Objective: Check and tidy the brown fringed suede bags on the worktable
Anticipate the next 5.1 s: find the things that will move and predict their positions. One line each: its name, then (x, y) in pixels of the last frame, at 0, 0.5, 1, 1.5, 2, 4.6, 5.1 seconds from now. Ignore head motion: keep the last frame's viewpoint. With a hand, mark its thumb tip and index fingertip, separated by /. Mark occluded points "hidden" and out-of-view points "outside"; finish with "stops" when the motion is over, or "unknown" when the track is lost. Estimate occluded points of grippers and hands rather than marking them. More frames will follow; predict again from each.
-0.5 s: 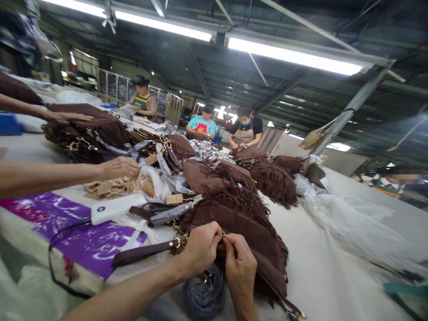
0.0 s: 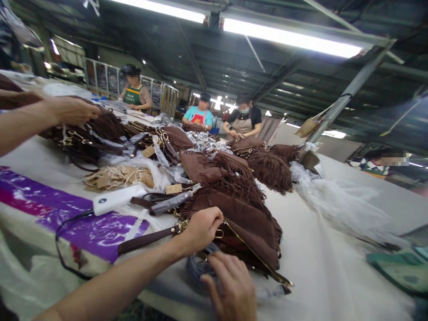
brown fringed suede bag: (237, 227) (238, 226) (242, 217) (235, 218) (229, 220) (228, 215) hidden
coiled strap in plastic wrap: (203, 266) (217, 258) hidden hidden hidden hidden hidden
brown fringed suede bag: (207, 171) (207, 171) (207, 171) (207, 171) (207, 171) (221, 169) (235, 203)
left hand: (219, 220)/(221, 226) (207, 217)/(209, 220) (209, 222)/(216, 219) (199, 234)/(210, 229) (274, 298)/(264, 272) (201, 163)/(203, 166) (228, 189)/(231, 191)
right hand: (204, 270)/(207, 251) (219, 277)/(211, 268) (233, 225)/(231, 220) (290, 278)/(273, 258) (296, 288)/(306, 315) unknown

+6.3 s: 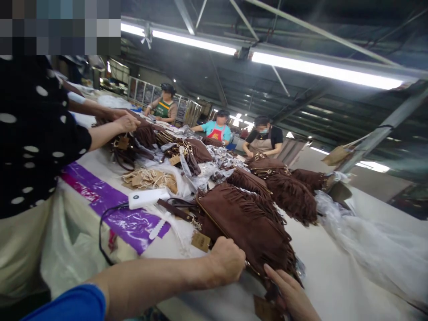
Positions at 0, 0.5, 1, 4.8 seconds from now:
left hand: (240, 265)/(236, 261) (199, 211)/(196, 209) (173, 191)/(176, 195) (238, 167)/(233, 172)

